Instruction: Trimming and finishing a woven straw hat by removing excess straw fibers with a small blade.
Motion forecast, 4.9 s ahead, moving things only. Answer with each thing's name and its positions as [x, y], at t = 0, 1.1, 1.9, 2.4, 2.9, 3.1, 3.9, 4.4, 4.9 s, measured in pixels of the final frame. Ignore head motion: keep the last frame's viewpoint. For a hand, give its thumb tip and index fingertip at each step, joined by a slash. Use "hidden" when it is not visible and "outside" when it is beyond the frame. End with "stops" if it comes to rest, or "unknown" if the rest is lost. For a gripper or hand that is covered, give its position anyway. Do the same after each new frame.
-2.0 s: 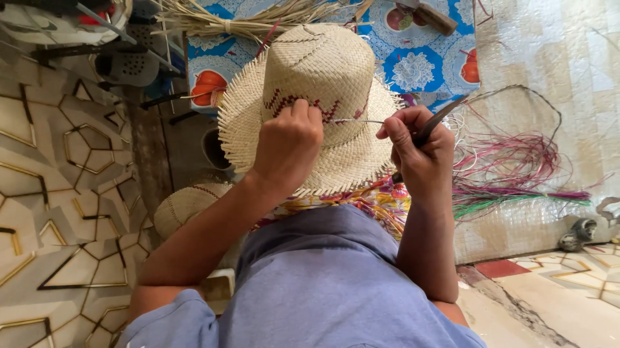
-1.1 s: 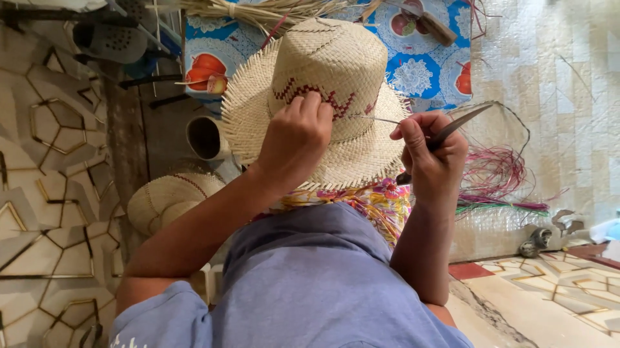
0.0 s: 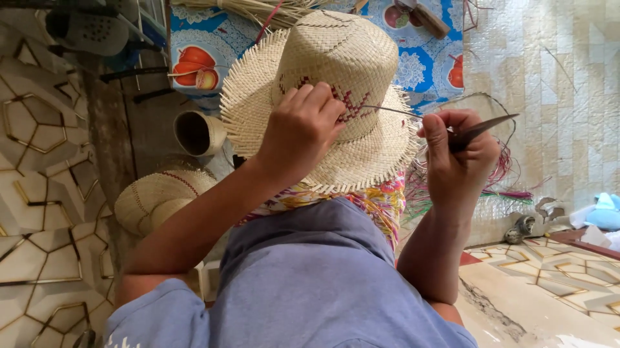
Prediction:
woven straw hat with red lettering: [325, 101] [325, 104] [338, 106] [331, 102] [323, 99] [323, 99] [317, 100] [318, 99] [321, 97]
dark curved knife: [465, 136] [441, 143] [433, 155] [433, 106] [422, 92] [420, 91] [402, 80] [353, 93] [344, 88]
long red straw strip: [395, 111] [380, 123] [385, 130] [379, 110] [364, 104] [364, 104] [350, 101] [324, 109] [302, 114]
left hand: [340, 121]/[337, 114] [313, 127]/[330, 124] [341, 137]/[344, 134] [332, 129]/[334, 126] [320, 122]/[319, 123] [321, 125]/[318, 120] [318, 128]/[299, 115] [314, 122]/[297, 122] [289, 149]/[278, 146]
right hand: [430, 113]/[430, 125] [404, 123]/[417, 140] [407, 132]/[416, 145] [390, 106]/[398, 116] [388, 97]/[398, 102] [385, 96]/[398, 100] [359, 93]/[376, 95] [345, 99]/[347, 97] [329, 100]/[347, 91]

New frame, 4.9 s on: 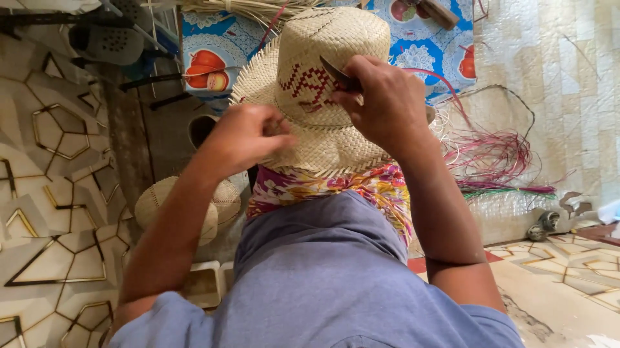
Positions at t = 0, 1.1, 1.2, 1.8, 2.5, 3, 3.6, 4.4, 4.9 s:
dark curved knife: [349, 81] [350, 79] [353, 79] [359, 81] [363, 83] [360, 79] [359, 81] [413, 96] [380, 113]
long red straw strip: [308, 109] [276, 133] [282, 129] [285, 128] [302, 118] [305, 106] [302, 106] [283, 97] [283, 96]
left hand: [296, 143]/[286, 141] [175, 109]/[174, 103] [231, 99]/[238, 91] [252, 152]/[245, 154] [306, 127]/[297, 129] [321, 113]/[310, 113] [321, 112]/[312, 118] [302, 119]/[293, 125] [300, 117]/[293, 125]
right hand: [335, 94]/[352, 84] [329, 101]/[360, 89] [341, 95]/[362, 91] [353, 97]/[358, 93] [347, 98]/[358, 94] [348, 95]/[354, 92] [348, 92]/[353, 92] [404, 104]/[392, 102] [383, 119]/[369, 105]

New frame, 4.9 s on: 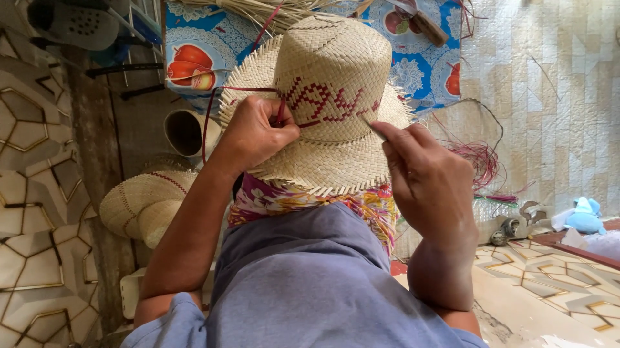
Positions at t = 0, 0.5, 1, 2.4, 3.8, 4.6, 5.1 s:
woven straw hat with red lettering: [322, 103] [323, 103] [323, 102] [335, 106] [325, 105] [352, 106] [333, 103]
dark curved knife: [383, 135] [343, 139] [338, 137] [596, 176] [381, 171] [476, 154] [386, 148]
long red straw strip: [279, 106] [280, 104] [291, 88] [493, 166] [337, 167] [432, 154] [357, 147]
left hand: [296, 129]/[288, 137] [298, 133]/[291, 140] [314, 128]/[301, 129] [274, 166]/[286, 177] [308, 124]/[302, 127] [322, 104]/[315, 125] [299, 120]/[291, 122]
right hand: [387, 142]/[372, 126] [358, 145]/[344, 133] [356, 149]/[345, 132] [554, 158]/[565, 156] [358, 173]/[381, 186] [438, 141]/[444, 146] [359, 149]/[361, 167]

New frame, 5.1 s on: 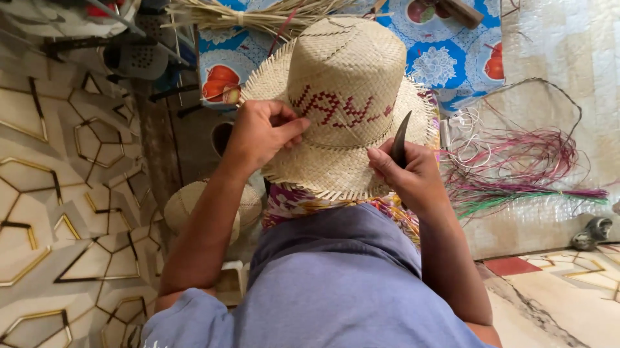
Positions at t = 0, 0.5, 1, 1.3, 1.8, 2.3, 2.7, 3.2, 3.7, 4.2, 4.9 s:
woven straw hat with red lettering: [339, 106] [341, 107] [340, 108] [340, 106] [345, 106] [367, 112] [366, 133] [363, 136] [363, 136] [340, 102] [341, 96]
dark curved knife: [399, 148] [406, 151] [408, 153] [405, 154] [407, 160] [437, 150] [466, 153] [537, 203] [547, 203] [426, 124] [428, 122]
long red straw strip: [368, 149] [375, 149] [377, 148] [374, 148] [376, 155] [400, 131] [417, 134] [498, 173] [497, 180] [373, 113] [381, 104]
left hand: [307, 126]/[301, 129] [317, 127]/[304, 129] [315, 124]/[305, 131] [320, 119]/[302, 128] [338, 122]/[302, 127] [380, 83]/[381, 81] [355, 93]/[344, 97] outside unknown
right hand: [370, 151]/[375, 169] [377, 149]/[379, 167] [381, 148]/[382, 165] [379, 150]/[379, 165] [381, 157]/[382, 172] [408, 144]/[407, 161] [430, 152]/[428, 168] [505, 182]/[499, 192] [504, 182]/[496, 193] [391, 130]/[397, 144] [396, 126]/[411, 153]

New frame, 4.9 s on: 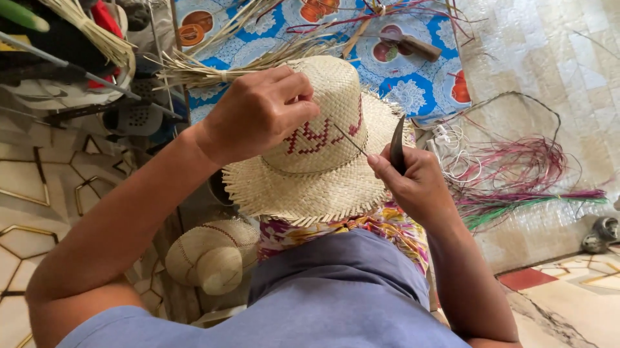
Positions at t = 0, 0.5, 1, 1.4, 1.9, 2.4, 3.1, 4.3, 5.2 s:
dark curved knife: [397, 153] [416, 136] [402, 150] [400, 150] [396, 141] [387, 146] [384, 143] [369, 132] [373, 129]
long red straw strip: [353, 142] [381, 131] [355, 141] [355, 143] [351, 137] [338, 138] [323, 131] [319, 106] [277, 79]
left hand: [309, 100]/[308, 111] [315, 96]/[306, 100] [323, 108]/[310, 112] [322, 115]/[311, 121] [320, 113]/[309, 125] [319, 120]/[314, 125] [319, 123]/[315, 114] [265, 77]/[253, 84] outside/[147, 4]
right hand: [369, 160]/[387, 182] [387, 138]/[403, 158] [372, 158]/[398, 179] [371, 157]/[383, 178] [370, 151]/[384, 171] [363, 152]/[373, 170] [360, 148]/[370, 167] [348, 137]/[363, 154] [350, 137]/[354, 143]

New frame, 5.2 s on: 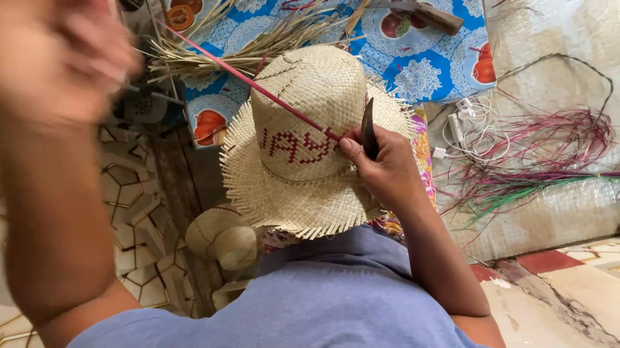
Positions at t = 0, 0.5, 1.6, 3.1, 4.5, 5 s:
dark curved knife: [368, 135] [362, 132] [366, 139] [432, 147] [340, 189] [327, 201]
long red straw strip: [257, 87] [279, 66] [328, 136] [297, 103] [284, 110] [265, 52]
left hand: [91, 4]/[96, 22] [294, 101]/[279, 79] [318, 136]/[292, 127] [290, 114]/[281, 108] [286, 134]/[277, 119] [304, 128]/[303, 112]
right hand: [342, 145]/[347, 151] [332, 140]/[352, 153] [341, 147]/[345, 153] [438, 136]/[410, 138] [334, 176]/[323, 194] [320, 180]/[315, 195]

